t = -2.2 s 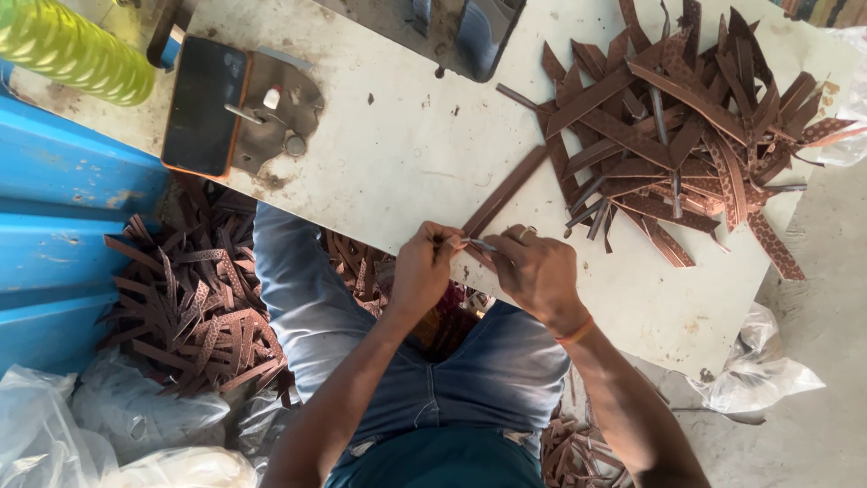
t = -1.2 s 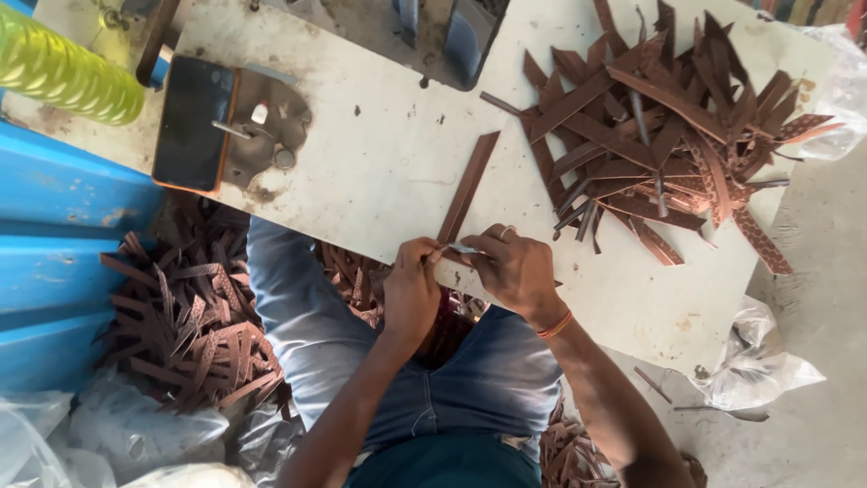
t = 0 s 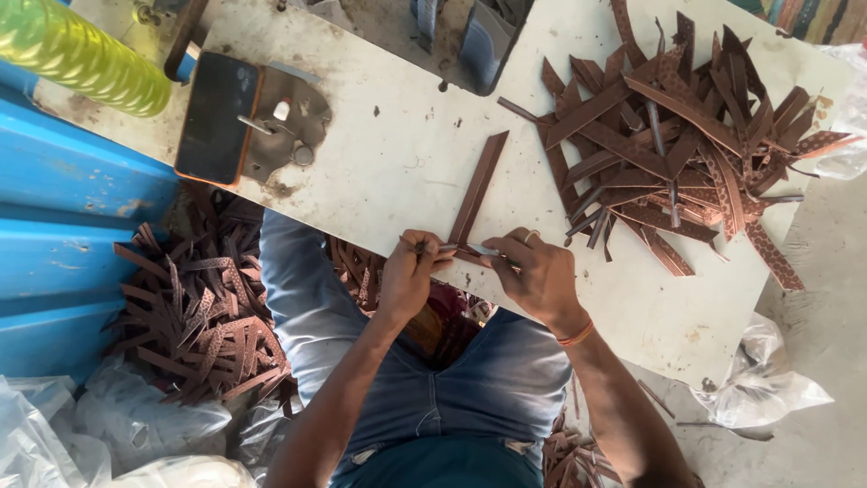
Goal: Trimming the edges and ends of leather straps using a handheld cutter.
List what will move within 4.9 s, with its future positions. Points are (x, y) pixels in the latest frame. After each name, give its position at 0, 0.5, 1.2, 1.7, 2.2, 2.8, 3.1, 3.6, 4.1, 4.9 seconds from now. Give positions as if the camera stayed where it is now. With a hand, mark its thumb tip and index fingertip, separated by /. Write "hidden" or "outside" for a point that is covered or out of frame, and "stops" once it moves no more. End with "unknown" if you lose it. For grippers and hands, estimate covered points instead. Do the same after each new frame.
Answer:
handheld snip cutter: (494, 253) (509, 260) (487, 256) (484, 248) (483, 252) (503, 254) (486, 254) (487, 248) (506, 242) (586, 208)
brown V-shaped leather strap: (471, 205) (474, 206) (486, 204) (476, 200) (473, 201) (484, 206) (481, 201) (482, 200) (481, 202) (197, 364)
left hand: (432, 242)/(439, 247) (432, 243)/(438, 248) (439, 243)/(437, 245) (437, 245)/(437, 246) (438, 245)/(438, 247) (429, 245)/(431, 246) (429, 246)/(432, 246) (430, 246)/(433, 247) (429, 250)/(433, 248) (446, 301)/(444, 298)
right hand: (488, 254)/(489, 244) (484, 253)/(498, 236) (487, 263)/(489, 239) (483, 253)/(486, 244) (486, 258)/(485, 249) (489, 260)/(500, 248) (480, 263)/(490, 239) (477, 262)/(485, 236) (486, 248)/(492, 232) (384, 319)/(371, 286)

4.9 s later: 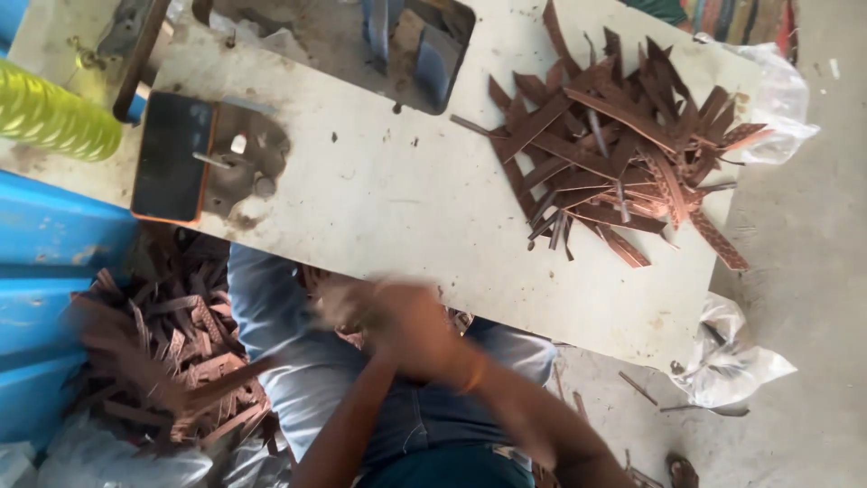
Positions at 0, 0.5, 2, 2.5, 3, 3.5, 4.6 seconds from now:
handheld snip cutter: (550, 210) (594, 187) (480, 260) (486, 261) (492, 263) (472, 258) (464, 254)
brown V-shaped leather strap: (176, 400) (98, 412) stops
brown V-shaped leather strap: (588, 160) (563, 141) (442, 206) (444, 210) (458, 212) stops
left hand: (426, 313)/(424, 310) (448, 331)/(454, 331) (434, 253)/(433, 246) (434, 254)/(435, 244) (446, 250)/(439, 248) (436, 250)/(434, 247) (434, 253)/(436, 251)
right hand: (367, 334)/(351, 303) (605, 188)/(600, 180) (468, 261)/(476, 247) (472, 260)/(480, 254) (477, 262)/(486, 255) (472, 265)/(477, 250) (473, 256)/(470, 246)

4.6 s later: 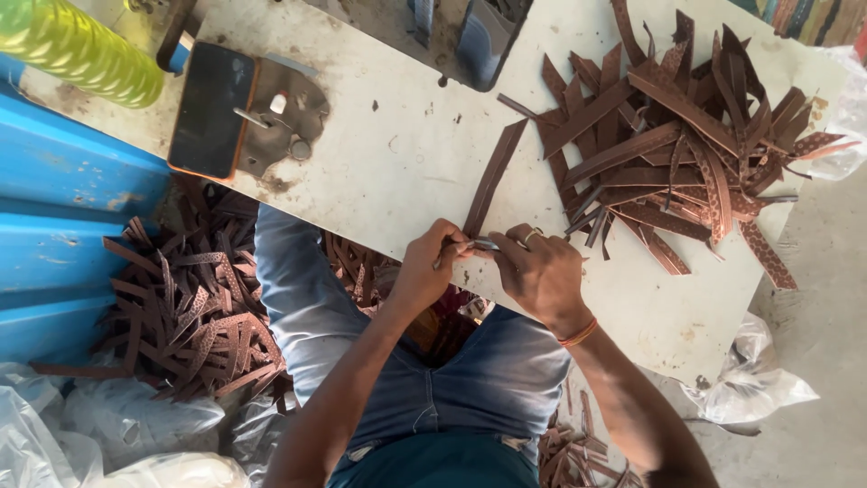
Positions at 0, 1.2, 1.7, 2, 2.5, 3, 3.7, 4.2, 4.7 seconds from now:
handheld snip cutter: (486, 245) (513, 257) (490, 246) (488, 246) (495, 246) (485, 243) (488, 242) (490, 244) (527, 247)
left hand: (454, 241)/(457, 239) (468, 240)/(467, 238) (464, 236)/(460, 240) (465, 236)/(461, 238) (462, 235)/(462, 237) (459, 235)/(459, 236) (454, 234)/(458, 236) (455, 236)/(456, 238) (436, 233)/(438, 235)
right hand: (496, 248)/(494, 237) (494, 264)/(511, 240) (495, 250)/(500, 240) (489, 252)/(492, 240) (492, 248)/(493, 243) (484, 245)/(488, 242) (482, 248)/(489, 239) (484, 247)/(491, 242) (505, 243)/(520, 237)

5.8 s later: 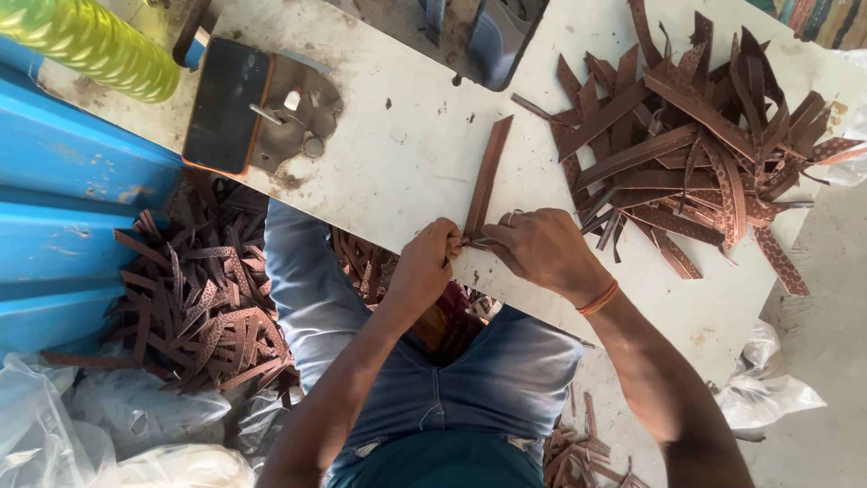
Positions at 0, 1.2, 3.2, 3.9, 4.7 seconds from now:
handheld snip cutter: (482, 241) (558, 258) (564, 235) (535, 247) (526, 254)
brown V-shaped leather strap: (482, 191) (576, 196) hidden hidden hidden
brown V-shaped leather strap: (702, 115) (702, 115) (525, 217) (479, 217) (487, 208)
left hand: (446, 259)/(453, 239) (395, 239)/(401, 223) outside (479, 258)/(478, 239) (480, 254)/(480, 241)
right hand: (489, 249)/(485, 229) (540, 258)/(549, 251) (547, 227)/(554, 206) (530, 242)/(528, 220) (520, 257)/(523, 244)

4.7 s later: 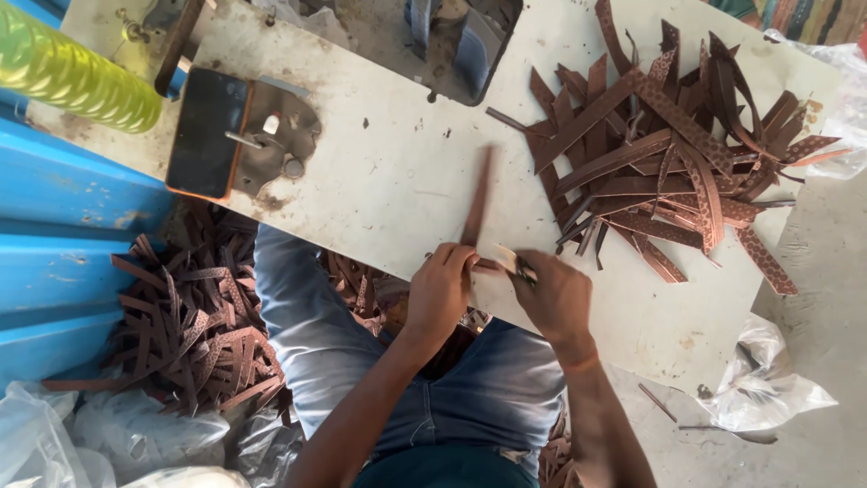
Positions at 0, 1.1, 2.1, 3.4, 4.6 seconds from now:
handheld snip cutter: (516, 266) (494, 270) (492, 266) (491, 266) (518, 261)
brown V-shaped leather strap: (474, 222) (496, 219) (495, 220) (493, 222) (481, 211)
left hand: (472, 268)/(471, 254) (470, 252)/(469, 253) (464, 255)/(463, 255) (462, 255)/(462, 255) (460, 253)/(450, 257)
right hand: (511, 269)/(513, 256) (501, 275)/(495, 260) (500, 270)/(495, 257) (496, 267)/(487, 259) (502, 261)/(515, 237)

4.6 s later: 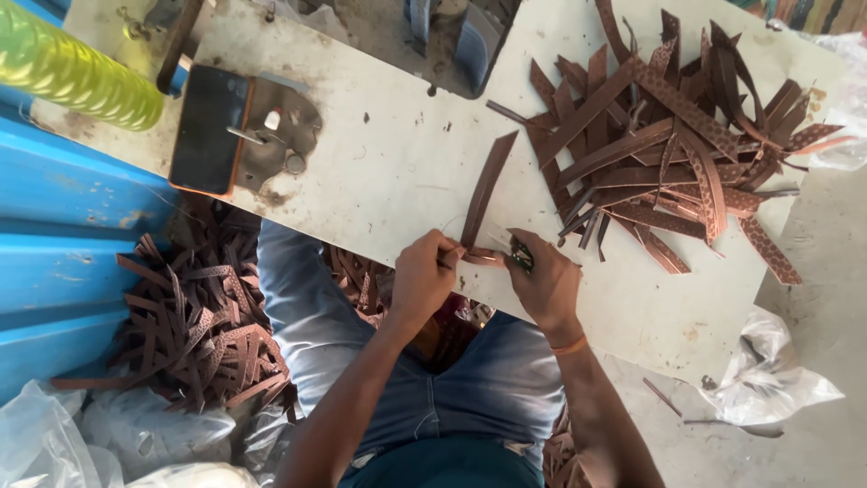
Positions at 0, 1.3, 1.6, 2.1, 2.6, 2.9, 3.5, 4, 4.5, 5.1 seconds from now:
handheld snip cutter: (518, 253) (490, 258) (481, 257) (483, 263) (483, 262) (476, 260) (469, 257) (470, 257) (472, 260) (503, 254)
left hand: (460, 247)/(450, 251) (465, 254)/(457, 256) (468, 257)/(457, 258) (461, 260)/(455, 260) (453, 262)/(446, 260) (450, 269)/(444, 256) (453, 267)/(449, 255) (449, 258)/(445, 251) (448, 256)/(446, 253) (444, 252)/(439, 251)
right hand: (502, 254)/(514, 230) (495, 261)/(493, 253) (489, 257)/(483, 251) (493, 264)/(487, 256) (490, 263)/(484, 255) (487, 261)/(482, 249) (486, 255)/(477, 254) (478, 263)/(475, 252) (482, 263)/(476, 253) (495, 262)/(501, 237)

